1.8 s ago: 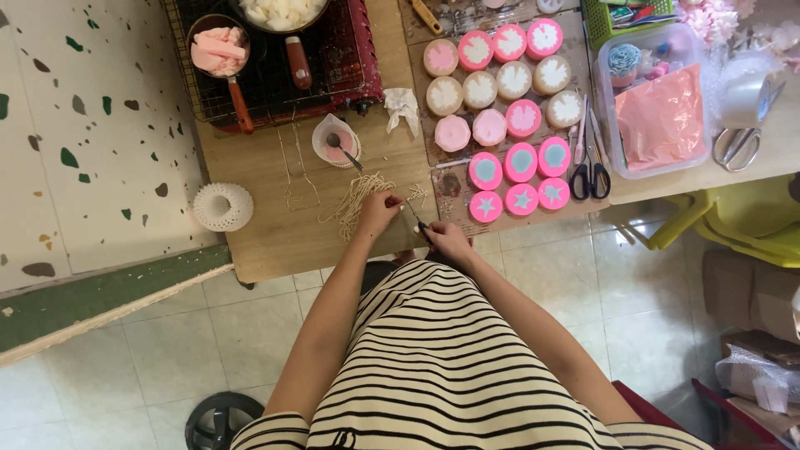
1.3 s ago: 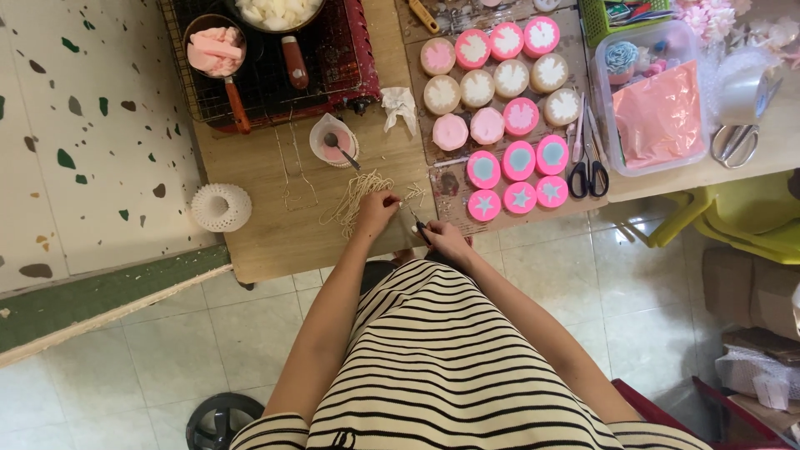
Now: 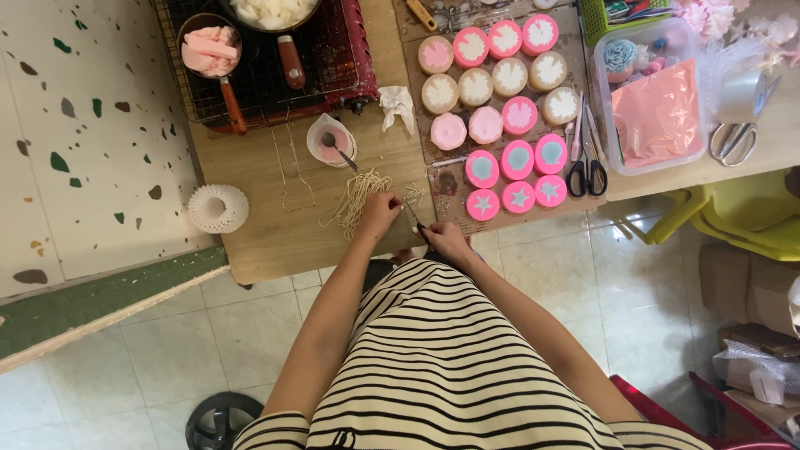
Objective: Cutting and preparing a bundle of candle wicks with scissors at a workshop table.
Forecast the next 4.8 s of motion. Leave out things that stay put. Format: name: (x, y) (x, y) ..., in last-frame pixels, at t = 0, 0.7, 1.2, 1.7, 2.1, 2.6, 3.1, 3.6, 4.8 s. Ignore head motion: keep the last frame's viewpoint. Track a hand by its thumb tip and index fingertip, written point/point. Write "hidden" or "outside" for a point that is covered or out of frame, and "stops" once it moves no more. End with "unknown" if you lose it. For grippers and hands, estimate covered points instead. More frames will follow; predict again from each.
black-handled scissors: (418, 224) (420, 220) (429, 211) (404, 171) (415, 173) (415, 185) (456, 187) (466, 195) (374, 181)
bundle of cream candle wick string: (359, 198) (359, 197) (357, 196) (360, 188) (363, 187) (358, 186) (389, 199) (377, 194) (323, 192)
left hand: (401, 207)/(400, 202) (404, 204)/(405, 198) (396, 199)/(400, 190) (393, 199)/(386, 180) (381, 213)/(379, 207) (369, 211)/(349, 179) (385, 192)/(396, 192) (371, 201)/(380, 199) (313, 204)/(330, 182)
right hand: (417, 230)/(426, 243) (418, 226)/(427, 242) (427, 221)/(427, 228) (405, 187)/(413, 180) (408, 191)/(414, 186) (407, 205)/(417, 200) (443, 197)/(444, 199) (453, 204)/(452, 207) (379, 188)/(373, 167)

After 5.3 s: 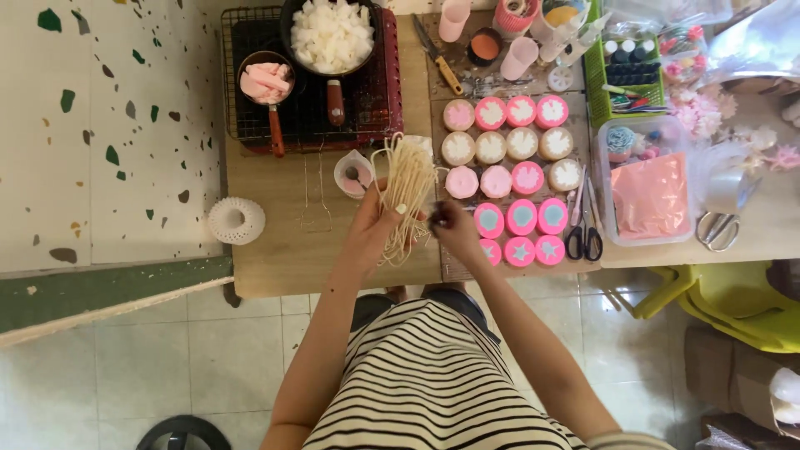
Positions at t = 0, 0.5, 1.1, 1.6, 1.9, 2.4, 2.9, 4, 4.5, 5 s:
black-handled scissors: (438, 212) (568, 225) (560, 230) (547, 213) (545, 217) (515, 237) (505, 242) (512, 235) (500, 235) (525, 223)
bundle of cream candle wick string: (406, 194) (452, 212) (444, 201) (438, 225) (442, 245) (439, 248) (435, 249) (416, 223) (432, 227) (450, 251)
left hand: (399, 208)/(402, 178) (434, 235)/(415, 184) (440, 240)/(424, 188) (429, 236)/(445, 211) (429, 242)/(460, 232) (397, 221)/(466, 228) (410, 255)/(454, 230) (431, 263)/(445, 224) (452, 290)/(429, 223) (416, 271)/(443, 232)
right hand: (433, 226)/(435, 213) (521, 240)/(540, 224) (519, 254)/(532, 233) (509, 230)/(527, 212) (495, 233)/(525, 214) (485, 256)/(514, 241) (476, 265)/(496, 244) (477, 260)/(496, 240) (460, 269)/(486, 242) (483, 244)/(492, 227)

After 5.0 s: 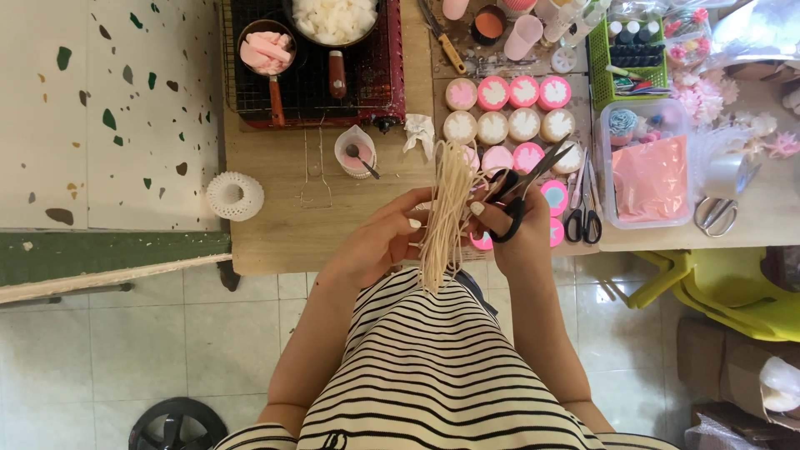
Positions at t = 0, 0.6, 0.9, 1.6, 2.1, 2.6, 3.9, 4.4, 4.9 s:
black-handled scissors: (524, 185) (526, 186) (505, 190) (508, 190) (507, 194) (525, 213) (544, 213) (488, 191) (384, 216)
bundle of cream candle wick string: (446, 212) (428, 203) (428, 197) (454, 201) (452, 209) (468, 224) (495, 230) (448, 204) (370, 223)
left hand: (411, 231)/(440, 194) (424, 234)/(418, 175) (432, 232)/(406, 159) (425, 224)/(423, 202) (379, 195)/(381, 191) (384, 207)/(389, 217) (422, 219)/(422, 221) (408, 205)/(408, 194) (365, 190)/(363, 183)
right hand: (480, 206)/(490, 189) (487, 202)/(500, 192) (472, 206)/(486, 194) (464, 217)/(469, 194) (467, 224)/(475, 201) (476, 233)/(480, 197) (500, 243)/(491, 215) (463, 203)/(469, 196) (378, 220)/(373, 225)

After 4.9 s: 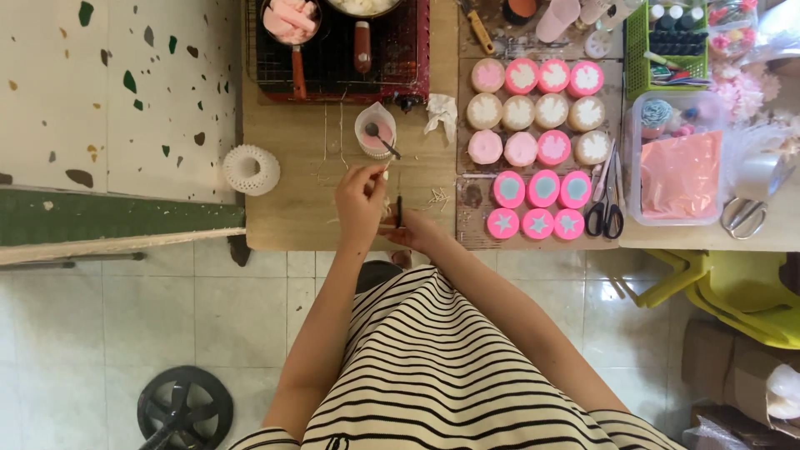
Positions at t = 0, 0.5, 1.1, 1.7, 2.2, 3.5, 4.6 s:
black-handled scissors: (399, 202) (461, 182) (456, 182) (459, 184) (464, 202) (434, 231) (437, 233)
bundle of cream candle wick string: (385, 210) (357, 206) stops
left hand: (384, 176)/(382, 168) (420, 185)/(419, 182) (420, 193)/(421, 189) (419, 204)/(420, 199) (418, 198)/(418, 197) (416, 198)/(424, 194) (413, 217)/(438, 197)
right hand: (392, 207)/(387, 211) (446, 188)/(451, 186) (438, 192)/(446, 191) (448, 195)/(449, 194) (461, 202)/(455, 204) (436, 239)/(439, 255) (432, 247)/(444, 254)

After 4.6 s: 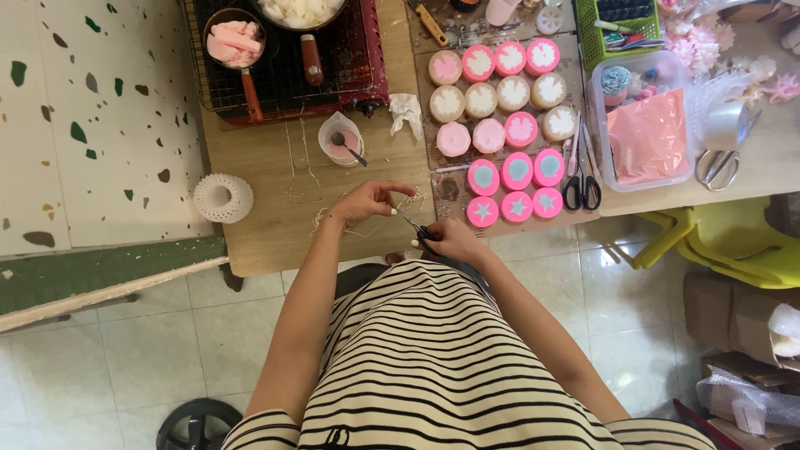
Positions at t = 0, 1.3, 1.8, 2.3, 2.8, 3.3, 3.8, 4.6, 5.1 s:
left hand: (392, 217)/(415, 194) (389, 216)/(406, 200) (390, 217)/(410, 199) (390, 216)/(409, 199) (390, 218)/(412, 197) (383, 210)/(400, 188) (388, 198)/(386, 178) (395, 191)/(392, 177) (380, 178)/(386, 177)

